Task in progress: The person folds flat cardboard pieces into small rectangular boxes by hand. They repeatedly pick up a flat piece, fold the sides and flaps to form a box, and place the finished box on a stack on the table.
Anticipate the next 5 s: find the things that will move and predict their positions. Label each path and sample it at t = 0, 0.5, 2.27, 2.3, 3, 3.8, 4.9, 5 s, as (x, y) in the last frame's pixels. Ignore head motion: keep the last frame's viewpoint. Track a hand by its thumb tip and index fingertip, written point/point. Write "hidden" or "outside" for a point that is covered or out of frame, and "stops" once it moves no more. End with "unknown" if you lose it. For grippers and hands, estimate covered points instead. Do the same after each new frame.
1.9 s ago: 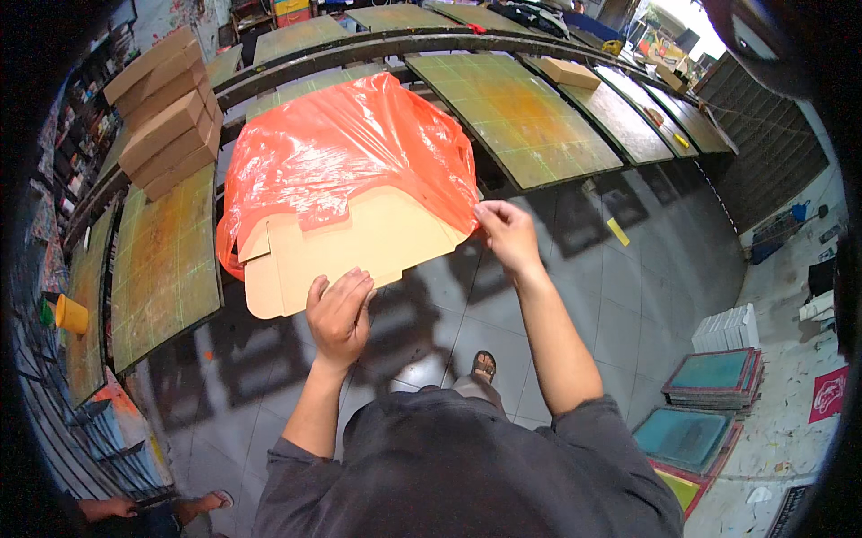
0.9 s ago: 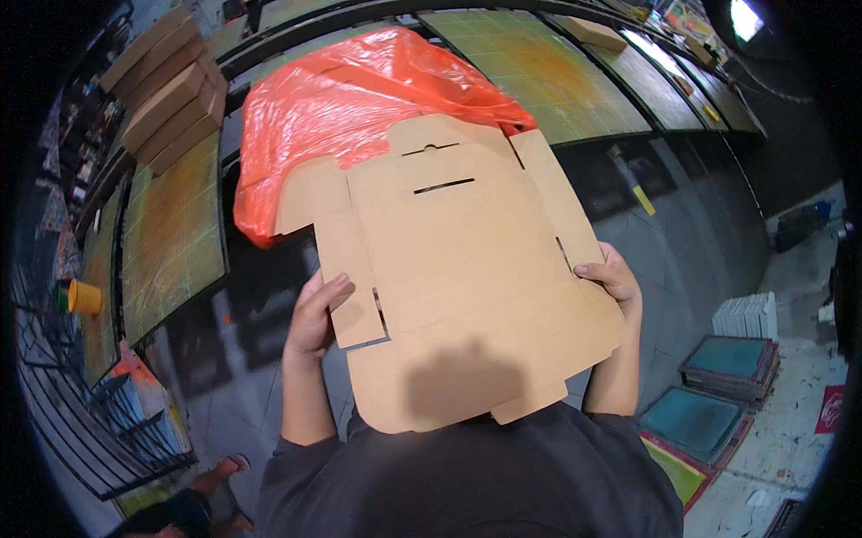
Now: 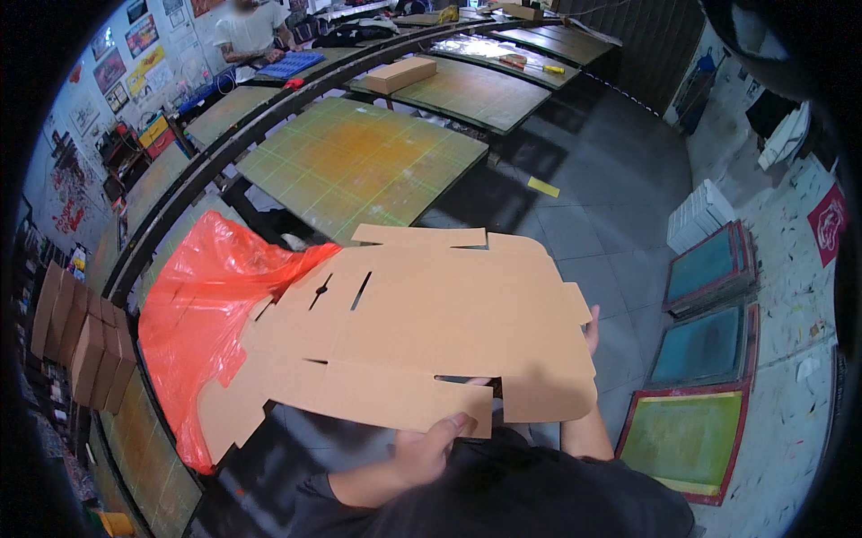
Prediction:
brown cardboard box blank: (424, 323) (547, 212) (521, 105) (521, 104) (520, 98) (518, 86) stops
left hand: (460, 424)/(463, 378) (609, 266)/(613, 249) (488, 126)/(479, 113) (489, 125)/(482, 112) (488, 105)/(483, 96) (490, 87)/(490, 95) (490, 100)/(488, 106) (487, 102)/(485, 108)
right hand: (591, 308)/(553, 296) (648, 273)/(620, 258) (562, 130)/(566, 110) (562, 127)/(567, 108) (564, 130)/(562, 112) (557, 108)/(560, 108) (560, 98)/(560, 98) (559, 97)/(557, 98)

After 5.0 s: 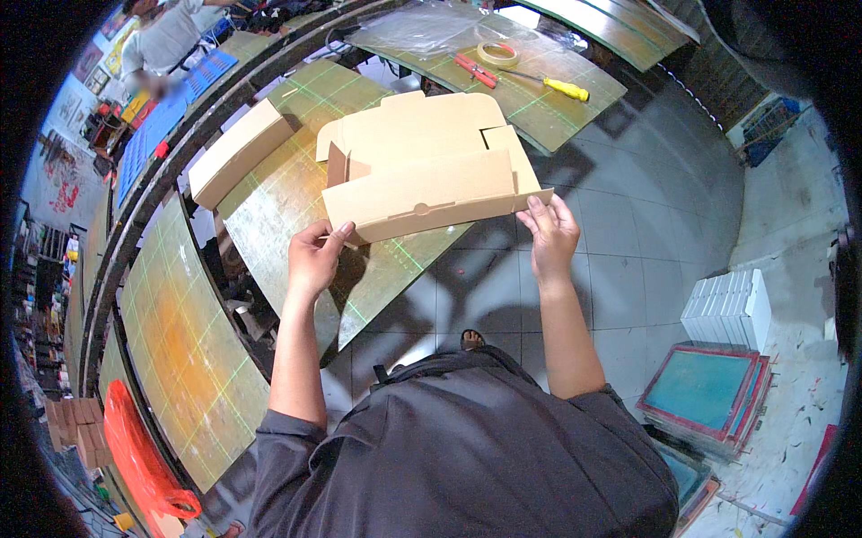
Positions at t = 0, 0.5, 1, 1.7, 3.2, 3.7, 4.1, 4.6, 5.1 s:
brown cardboard box blank: (424, 168) (422, 160) (416, 166) (409, 164) (383, 235) (412, 237) (453, 183) (521, 171) (441, 205)
left hand: (348, 227)/(344, 239) (349, 229)/(349, 236) (354, 221)/(320, 184) (385, 230)/(391, 214) (279, 221)/(269, 221) (320, 201)/(324, 196) (307, 130)/(337, 124) (448, 151)/(436, 111) (363, 189)/(380, 148)
right hand: (534, 197)/(533, 191) (532, 190)/(534, 178) (487, 207)/(516, 171) (479, 215)/(474, 183) (504, 194)/(505, 184) (502, 197)/(510, 185) (587, 184)/(572, 164) (610, 194)/(612, 162) (519, 238)/(521, 189)

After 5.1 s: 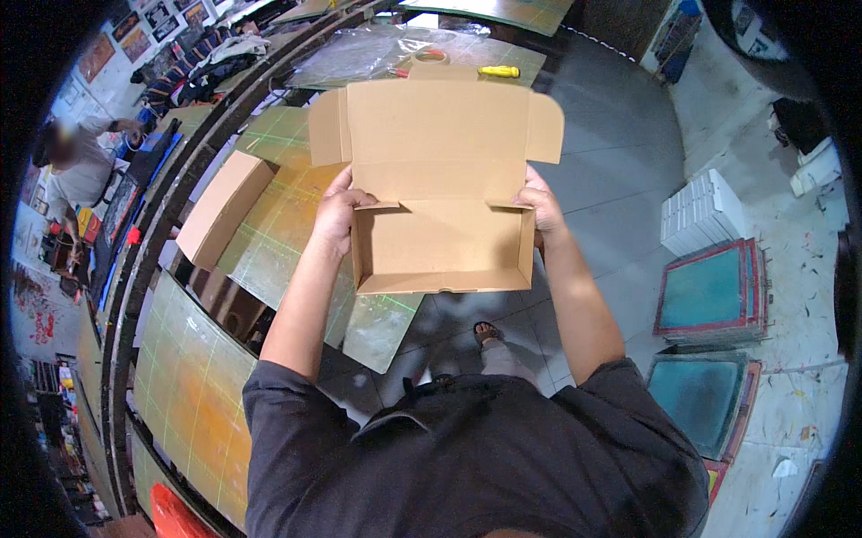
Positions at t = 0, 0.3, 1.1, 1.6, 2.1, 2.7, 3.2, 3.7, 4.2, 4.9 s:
brown cardboard box blank: (439, 191) (432, 216) (435, 234) (426, 220) (447, 222) (627, 212) (683, 158) (625, 62) (553, 21) (549, 27)
left hand: (365, 197)/(367, 159) (297, 200)/(333, 188) (321, 200)/(340, 190) (297, 191)/(331, 174) (335, 194)/(353, 184) (570, 139)/(582, 144) (652, 83)/(650, 92) (585, 17)/(589, 19) outside (507, 7)/(512, 12)
right hand: (514, 196)/(499, 159) (570, 189)/(521, 181) (522, 215)/(509, 202) (523, 188)/(500, 181) (547, 188)/(525, 180) (695, 236)/(680, 218) (731, 209)/(727, 199) (686, 89)/(680, 81) (594, 15)/(583, 19) (586, 26)/(577, 24)

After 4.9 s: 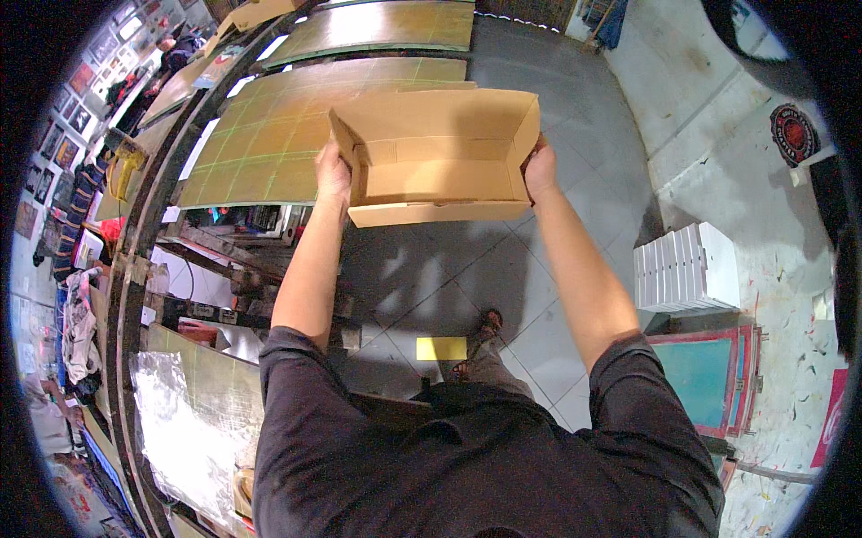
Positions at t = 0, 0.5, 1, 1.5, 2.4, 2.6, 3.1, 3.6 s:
brown cardboard box blank: (438, 157) (437, 160) (438, 158) (439, 175) (411, 146) (479, 163) (624, 272) (690, 425)
left hand: (332, 134)/(350, 133) (340, 135)/(355, 128) (336, 130)/(353, 125) (333, 138)/(352, 136) (306, 149)/(338, 151) (359, 172)/(369, 142) (506, 184)/(533, 166) (642, 435)/(660, 377)
right hand: (529, 126)/(505, 120) (528, 126)/(508, 118) (522, 126)/(504, 119) (528, 134)/(507, 129) (527, 124)/(504, 115) (579, 155)/(554, 135) (721, 319)/(703, 271) (746, 431)/(746, 400)

